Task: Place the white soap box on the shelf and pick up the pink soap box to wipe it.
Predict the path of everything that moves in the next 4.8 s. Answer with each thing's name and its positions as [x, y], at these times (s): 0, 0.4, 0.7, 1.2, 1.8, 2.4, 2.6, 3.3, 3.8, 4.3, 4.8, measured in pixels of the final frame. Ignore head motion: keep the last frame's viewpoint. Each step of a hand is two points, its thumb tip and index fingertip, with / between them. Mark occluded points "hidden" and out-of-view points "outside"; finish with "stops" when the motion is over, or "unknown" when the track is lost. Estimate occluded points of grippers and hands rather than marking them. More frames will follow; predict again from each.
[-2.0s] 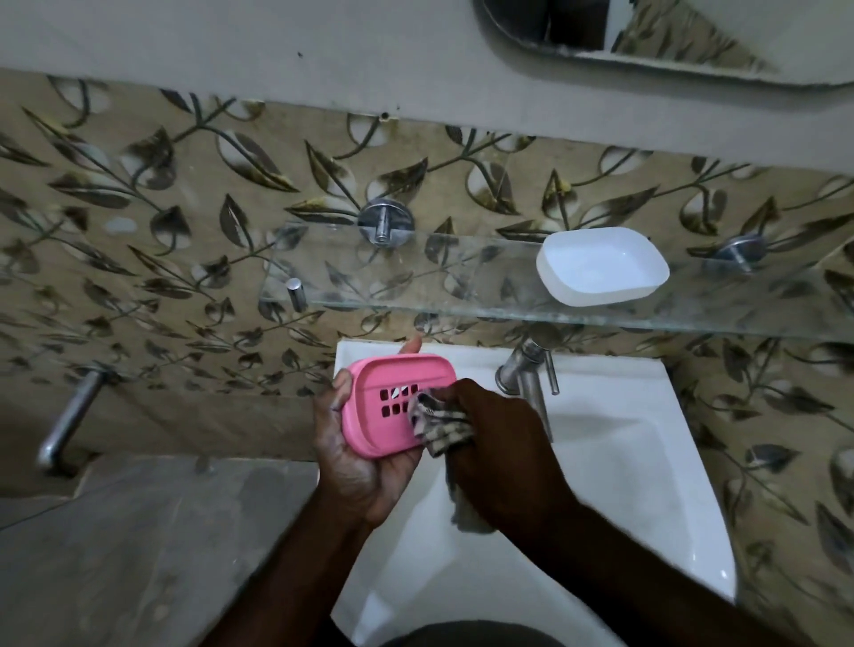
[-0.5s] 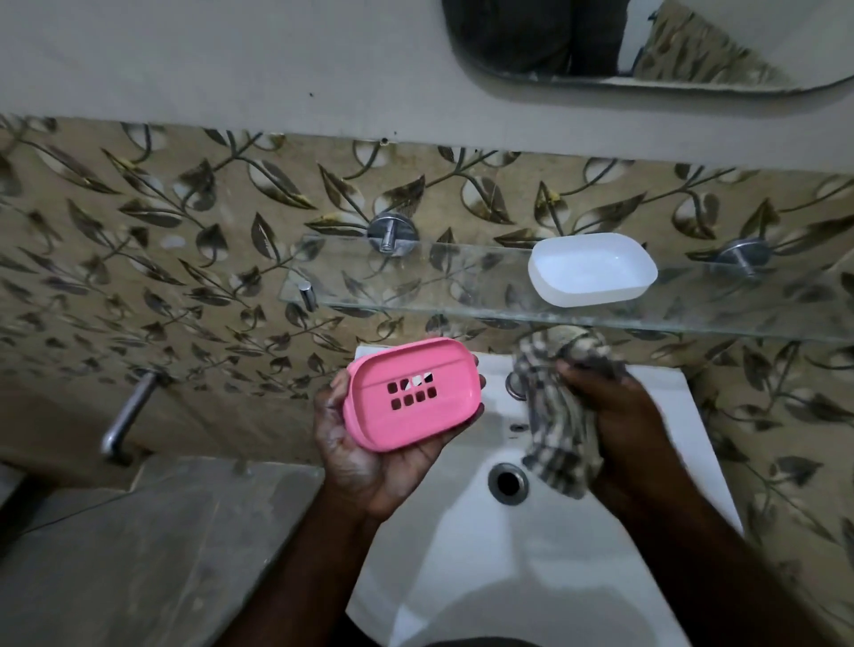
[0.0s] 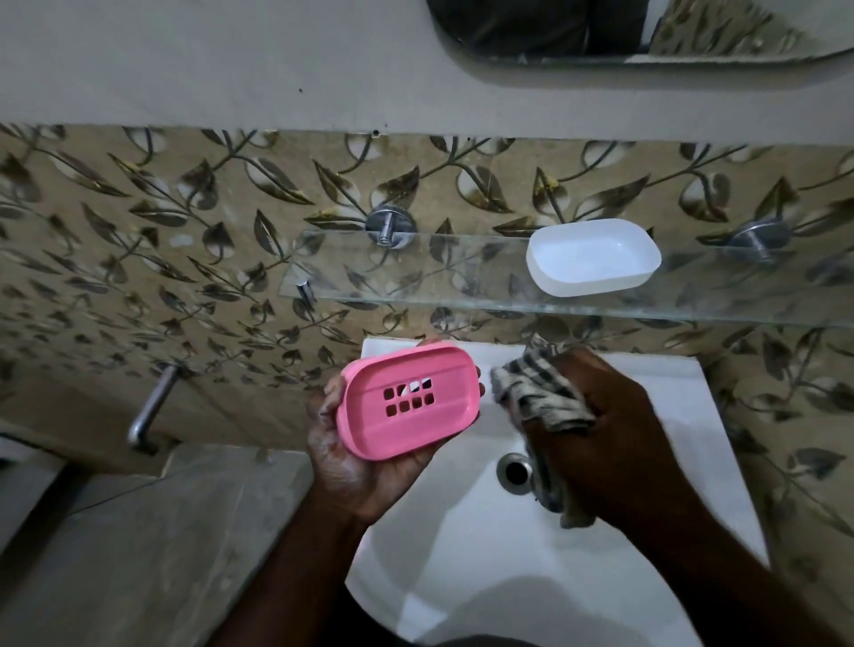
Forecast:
pink slotted soap box: [408, 399] [425, 405] [430, 413] [457, 426] [449, 412] [507, 401] [509, 417] [468, 422] [470, 429] [478, 427] [484, 432]
checkered cloth: [544, 404] [467, 404] [456, 423] [495, 444] [611, 451] [579, 479] [606, 501] [628, 426] [522, 454] [532, 458] [529, 431]
left hand: [365, 373]/[443, 350] [394, 381]/[446, 349] [405, 389]/[459, 362] [444, 404]/[477, 366] [399, 375]/[468, 357] [430, 386]/[480, 407] [431, 366]/[492, 380] [428, 374]/[493, 384] [459, 374]/[509, 389] [454, 373]/[515, 392] [454, 375]/[521, 392]
right hand: [514, 374]/[528, 405] [471, 414]/[473, 397] [457, 435]/[452, 436] [507, 453]/[478, 434] [597, 409]/[601, 375] [534, 411]/[525, 410] [558, 415]/[541, 442] [601, 403]/[585, 353] [510, 394]/[510, 395] [525, 399]/[518, 387] [522, 435]/[505, 377]

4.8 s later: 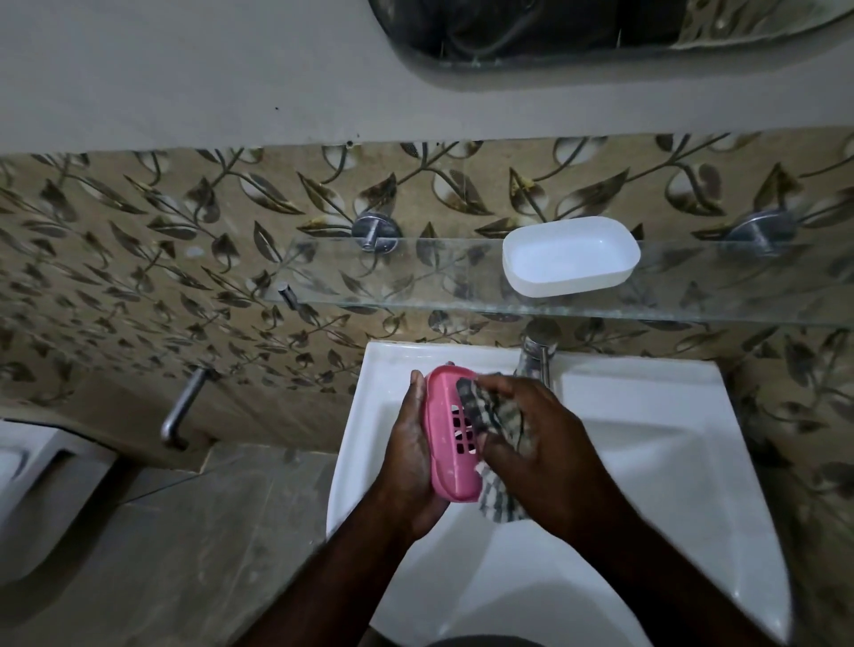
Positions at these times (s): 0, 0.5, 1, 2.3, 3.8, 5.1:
pink slotted soap box: [455, 434] [458, 443] [442, 445] [420, 394] [443, 405] [468, 418]
checkered cloth: [496, 434] [469, 396] [448, 397] [469, 434] [491, 436] [494, 426]
left hand: [426, 377]/[496, 394] [436, 371]/[489, 377] [421, 364]/[483, 382] [366, 346]/[442, 351] [387, 356]/[472, 367] [467, 357]/[495, 365]
right hand: [488, 437]/[475, 379] [475, 414]/[453, 384] [460, 448]/[431, 419] [474, 464]/[447, 428] [491, 440]/[457, 410] [492, 361]/[478, 342]

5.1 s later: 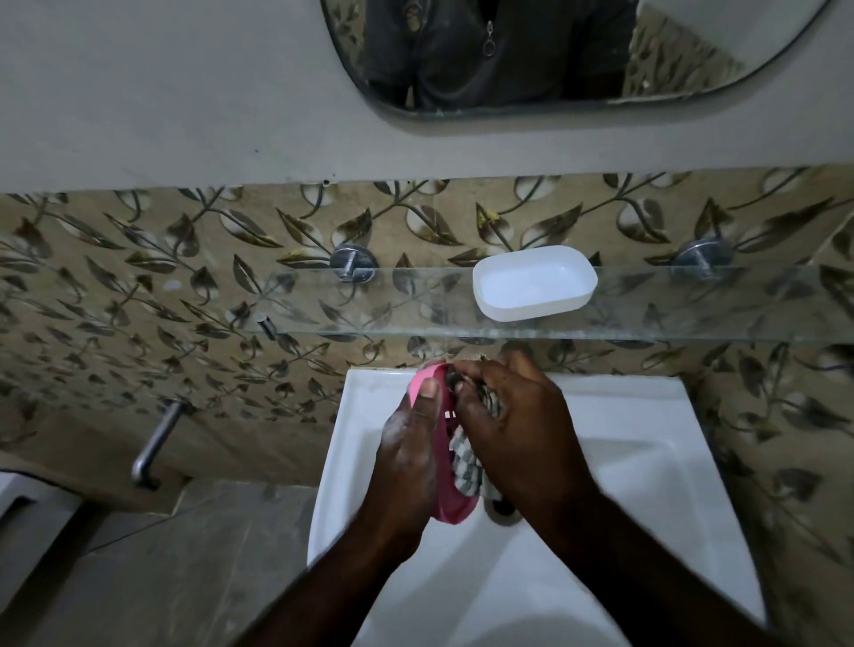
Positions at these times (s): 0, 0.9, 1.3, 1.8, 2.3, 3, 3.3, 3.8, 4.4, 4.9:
pink slotted soap box: [444, 440] [408, 407] [416, 429] [432, 455] [434, 439] [406, 428] [413, 431] [409, 425] [411, 411] [406, 412]
checkered cloth: [470, 447] [519, 468] [500, 441] [458, 414] [468, 414] [443, 488] [464, 539] [524, 485] [456, 529] [455, 513]
left hand: [441, 380]/[470, 388] [359, 358]/[437, 371] [376, 373]/[443, 387] [412, 393]/[450, 397] [423, 377]/[450, 396] [379, 374]/[436, 396] [378, 381]/[435, 399] [358, 381]/[435, 382] [380, 371]/[426, 373] [371, 371]/[427, 384]
right hand: [465, 384]/[452, 366] [486, 426]/[502, 388] [480, 436]/[481, 402] [448, 419]/[442, 406] [457, 421]/[448, 401] [442, 504]/[417, 475] [430, 488]/[420, 480] [495, 458]/[489, 408] [425, 501]/[418, 485] [423, 471]/[419, 471]

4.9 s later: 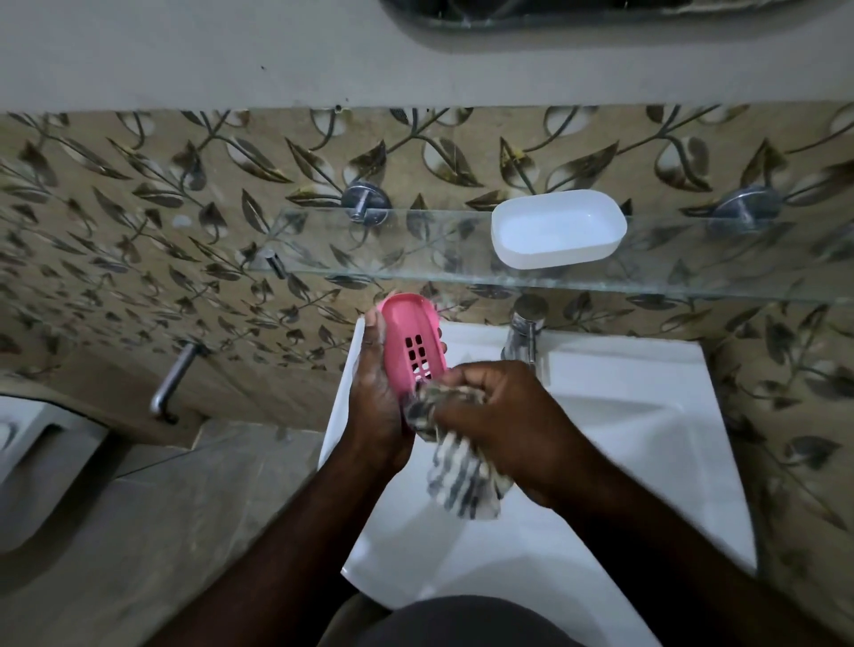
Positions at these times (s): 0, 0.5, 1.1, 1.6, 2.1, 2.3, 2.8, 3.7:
pink slotted soap box: [414, 356] [435, 374] [421, 370] [442, 363] [424, 373] [436, 368] [441, 374] [434, 369]
checkered cloth: [459, 454] [484, 397] [456, 362] [480, 410] [453, 383] [475, 366] [469, 358] [464, 416]
left hand: [380, 311]/[436, 330] [403, 316]/[465, 329] [394, 314]/[438, 325] [411, 316]/[445, 323] [414, 316]/[466, 330] [405, 311]/[447, 335] [416, 315]/[461, 331] [439, 335]/[470, 353]
right hand: [429, 412]/[425, 412] [456, 354]/[458, 327] [442, 336]/[431, 303] [464, 411]/[454, 406] [440, 343]/[434, 318] [462, 334]/[463, 319] [468, 332]/[463, 306] [445, 374]/[458, 355]

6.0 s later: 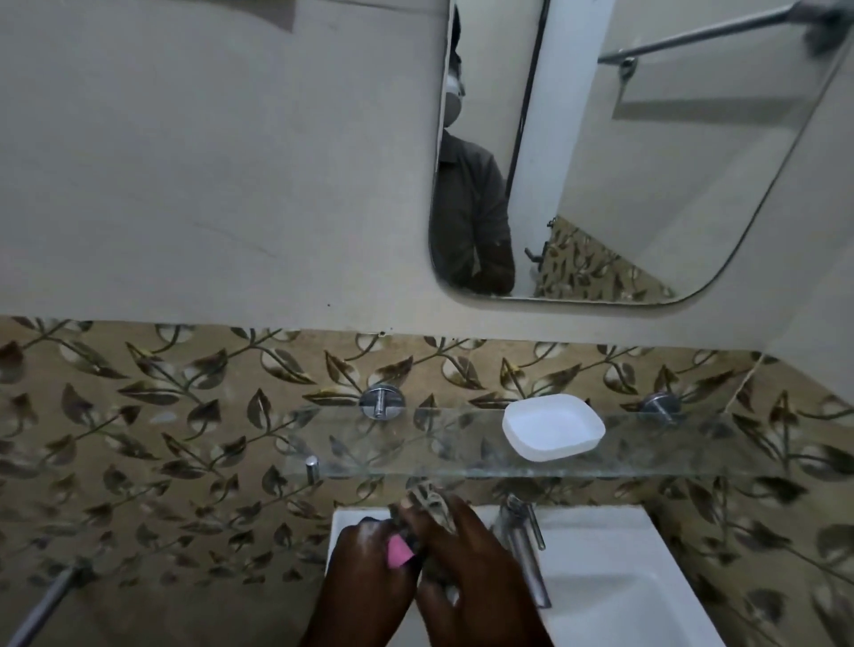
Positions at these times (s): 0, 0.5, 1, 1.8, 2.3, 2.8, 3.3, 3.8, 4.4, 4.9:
pink slotted soap box: [399, 550] [415, 556] [428, 561] [429, 562] [427, 564] [444, 550] [446, 549] [449, 549] [424, 554] [420, 526]
checkered cloth: [431, 518] [447, 517] [460, 516] [462, 523] [474, 537] [507, 563] [449, 527] [482, 529] [448, 520] [482, 571]

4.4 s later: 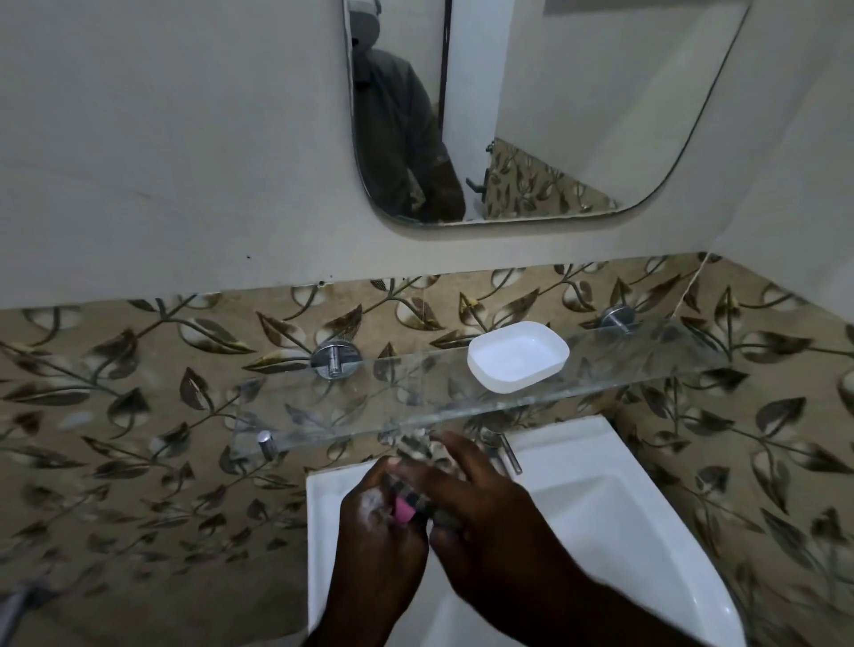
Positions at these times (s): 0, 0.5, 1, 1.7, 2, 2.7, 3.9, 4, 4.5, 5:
pink slotted soap box: [404, 508] [395, 484] [413, 505] [398, 524] [418, 507] [409, 519] [433, 464] [418, 461] [391, 470] [387, 473]
checkered cloth: [424, 471] [466, 511] [441, 473] [415, 487] [453, 458] [438, 456] [478, 519] [469, 523] [498, 479] [420, 506]
left hand: [421, 483]/[435, 480] [431, 497]/[417, 474] [441, 505]/[416, 543] [415, 505]/[419, 530] [424, 504]/[426, 524] [429, 508]/[422, 511] [454, 486]/[428, 426] [455, 496]/[450, 449] [373, 455]/[410, 437] [369, 464]/[427, 437]
right hand: [437, 525]/[385, 457] [431, 481]/[406, 432] [447, 495]/[402, 462] [424, 528]/[381, 467] [465, 496]/[424, 426] [454, 505]/[414, 435] [461, 476]/[451, 464] [452, 474]/[442, 457] [479, 438]/[467, 415] [424, 548]/[400, 510]

